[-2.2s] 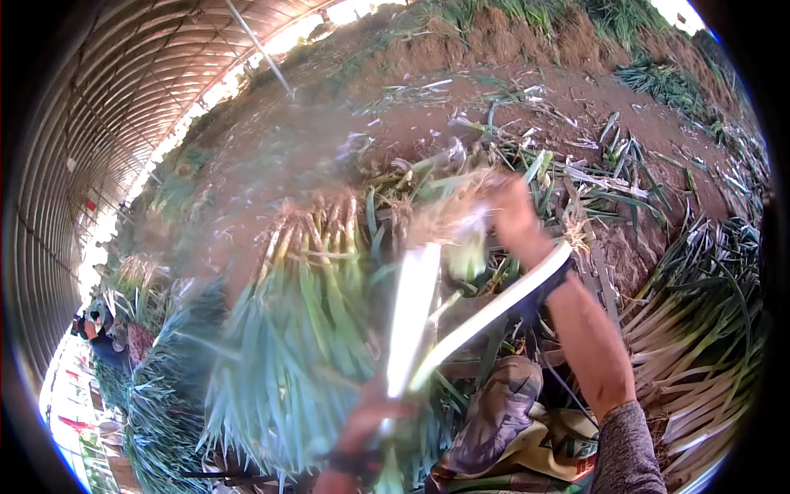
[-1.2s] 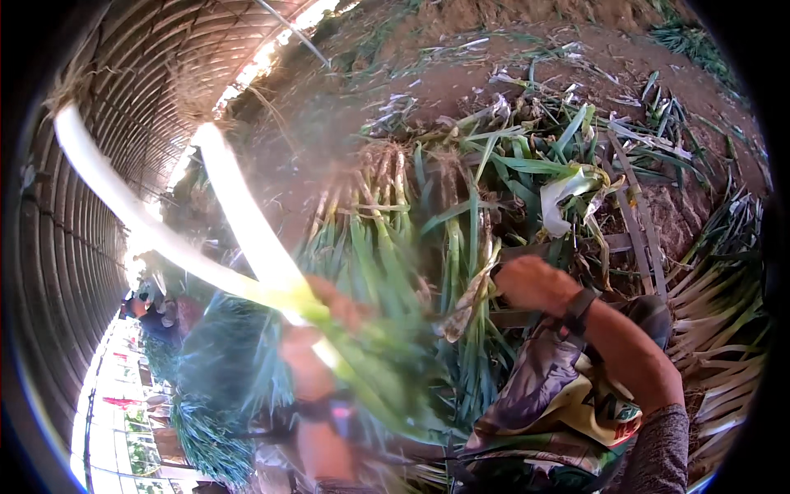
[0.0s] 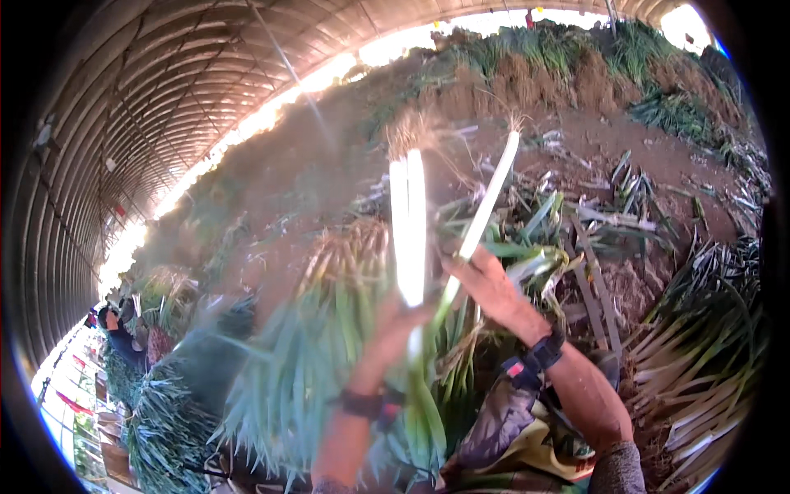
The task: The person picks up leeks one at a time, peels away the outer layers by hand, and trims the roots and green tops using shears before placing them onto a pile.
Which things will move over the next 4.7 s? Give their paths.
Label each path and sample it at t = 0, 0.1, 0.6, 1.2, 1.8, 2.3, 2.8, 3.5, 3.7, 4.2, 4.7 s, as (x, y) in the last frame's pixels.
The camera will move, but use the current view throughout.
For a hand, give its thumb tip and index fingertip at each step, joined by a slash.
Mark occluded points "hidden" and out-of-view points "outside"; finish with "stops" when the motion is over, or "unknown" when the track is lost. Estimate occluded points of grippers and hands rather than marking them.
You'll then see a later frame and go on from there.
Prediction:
bunch of peeled leeks: (417, 290) (413, 291) (421, 301) (520, 303) hidden hidden hidden hidden hidden hidden hidden
left hand: (438, 303)/(429, 270) (430, 301)/(424, 269) (441, 296)/(438, 267) (467, 368)/(477, 331) (426, 296)/(425, 283) (475, 308)/(477, 297) (473, 318)/(471, 310) (465, 328)/(469, 316) (462, 337)/(461, 331) (460, 362)/(445, 336) (448, 333)/(445, 333)
right hand: (449, 254)/(440, 249) (439, 257)/(434, 260) (442, 277)/(456, 253) (511, 301)/(516, 307) unknown

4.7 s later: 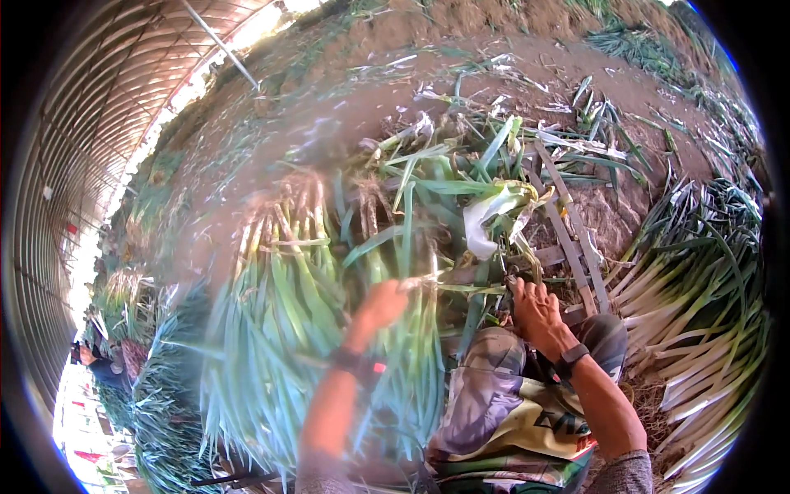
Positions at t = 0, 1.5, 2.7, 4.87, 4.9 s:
metal shears: (512, 291) (505, 328) (488, 337) (492, 314) (488, 316)
slender leek: (431, 309) (451, 315) (447, 316) (442, 305) (442, 305)
left hand: (404, 296)/(401, 295) (447, 317)/(437, 305) (455, 322)/(448, 316) (441, 322)/(432, 309) (433, 322)/(423, 309)
right hand: (516, 316)/(525, 289) (521, 360)/(532, 331) (505, 363)/(519, 337) (508, 349)/(513, 315) (505, 350)/(512, 321)

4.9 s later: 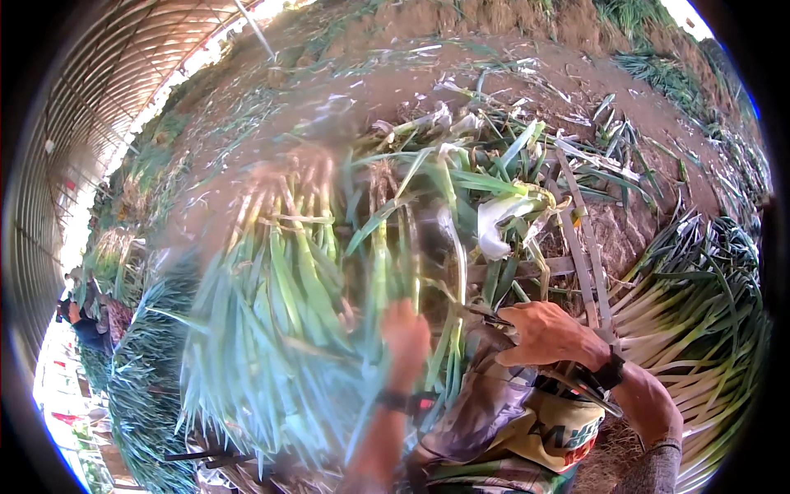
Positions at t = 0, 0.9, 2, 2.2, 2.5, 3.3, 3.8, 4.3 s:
metal shears: (491, 321) (463, 351) (442, 284) (432, 268) (431, 251) (483, 306) (467, 312) (461, 333)
slender leek: (415, 303) (415, 306) (417, 287) (413, 283) (417, 274) (423, 296) stops
slender leek: hidden hidden hidden hidden hidden (401, 269) (404, 281) (411, 300)
left hand: (429, 319)/(420, 305) (414, 313)/(407, 303) (433, 305)/(421, 286) (429, 303)/(417, 300) (431, 301)/(418, 293) (438, 306)/(432, 302) (407, 279)/(396, 270) (418, 306)/(405, 295)
right hand: (507, 359)/(515, 329) (489, 372)/(499, 353) (461, 310)/(472, 291) (445, 295)/(457, 280) (446, 278)/(457, 264) (499, 338)/(505, 305) (485, 347)/(493, 317) (478, 361)/(482, 340)

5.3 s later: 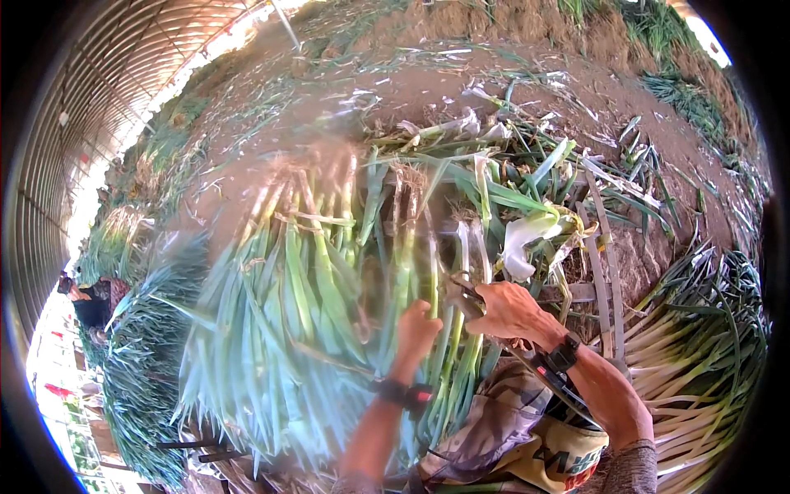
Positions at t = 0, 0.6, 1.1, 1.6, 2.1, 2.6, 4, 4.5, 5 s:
metal shears: (463, 296) (447, 251) (490, 311) (489, 323) (473, 333) (476, 330) (472, 342) (461, 358) (456, 335)
slender leek: (433, 309) (434, 299) (438, 296) (440, 324) (452, 319) stops
thick leek: hidden hidden hidden (404, 281) (404, 281) (404, 281) (422, 305) stops
unpeeled leek: hidden hidden hidden (391, 266) (387, 283) (351, 264) (359, 279) stops
left hand: (435, 320)/(426, 305) (437, 320)/(427, 311) (438, 303)/(438, 305) (448, 335)/(436, 333) (402, 297)/(390, 282) (375, 280)/(371, 257) (419, 318)/(405, 306) (418, 323)/(409, 316) (426, 322)/(410, 308)
right hand: (478, 327)/(490, 309) (461, 278)/(470, 273) (506, 340)/(519, 325) (506, 358)/(517, 327) (491, 366)/(495, 328) (496, 363)/(499, 334) (493, 372)/(495, 347) (477, 384)/(483, 368) (473, 369)/(483, 352)

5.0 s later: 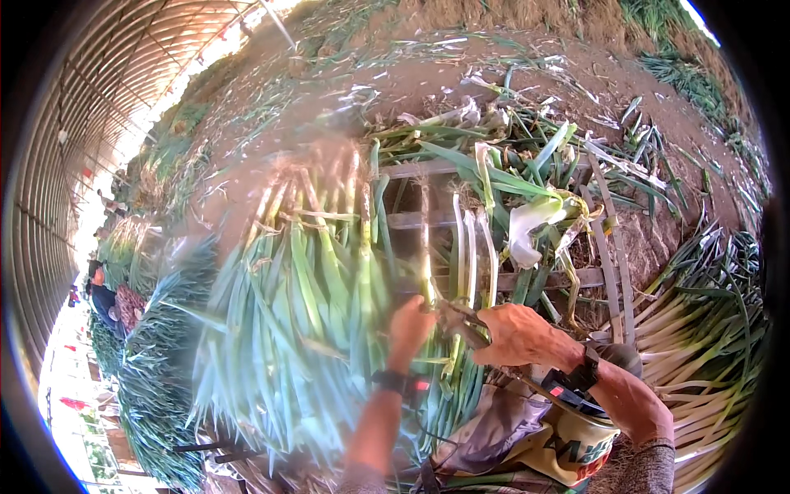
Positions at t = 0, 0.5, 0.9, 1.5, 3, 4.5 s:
metal shears: (464, 324) (455, 296) (447, 262) (456, 290) (544, 315) (556, 323)
thick leek: (427, 299) (429, 296) (427, 290) (416, 287) hidden hidden
bunch of four leeks: hidden hidden hidden hidden (460, 303) (470, 290)
left hand: (436, 312)/(420, 298) (440, 310)/(424, 305) (435, 311)/(423, 308) (425, 304)/(412, 293) (470, 302)/(450, 296) (483, 294)/(463, 283)
right hand: (482, 358)/(492, 340) (478, 318)/(464, 283) (462, 294)/(475, 281) (474, 313)/(460, 285) (549, 336)/(561, 309) (569, 269)/(560, 266)

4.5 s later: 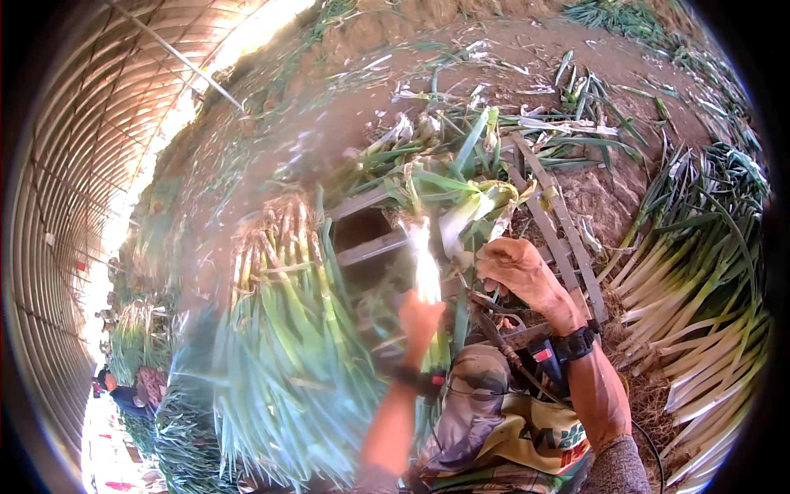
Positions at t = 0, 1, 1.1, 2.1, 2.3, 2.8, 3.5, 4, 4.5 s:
bunch of four leeks: (427, 303) (382, 308) (377, 312) (353, 413) (343, 397) (365, 390) (324, 404) (238, 397) (187, 383)
peeled leek skins: hidden hidden hidden (452, 143) (449, 233) (399, 331) (438, 103) (348, 190) hidden
left hand: (440, 303)/(419, 298) (395, 322)/(392, 308) (390, 331)/(387, 317) (366, 428)/(371, 421) (355, 404)/(365, 398) (375, 396)/(382, 394) (330, 419)/(334, 407) (247, 403)/(254, 386) (195, 387)/(190, 368)
right hand: (483, 265)/(479, 264) (449, 301)/(452, 242) (435, 307)/(441, 232) (481, 156)/(474, 156) (470, 223)/(464, 214) (411, 309)/(378, 290) (435, 120)/(432, 119) (352, 303)/(325, 279) (388, 362)/(387, 357)

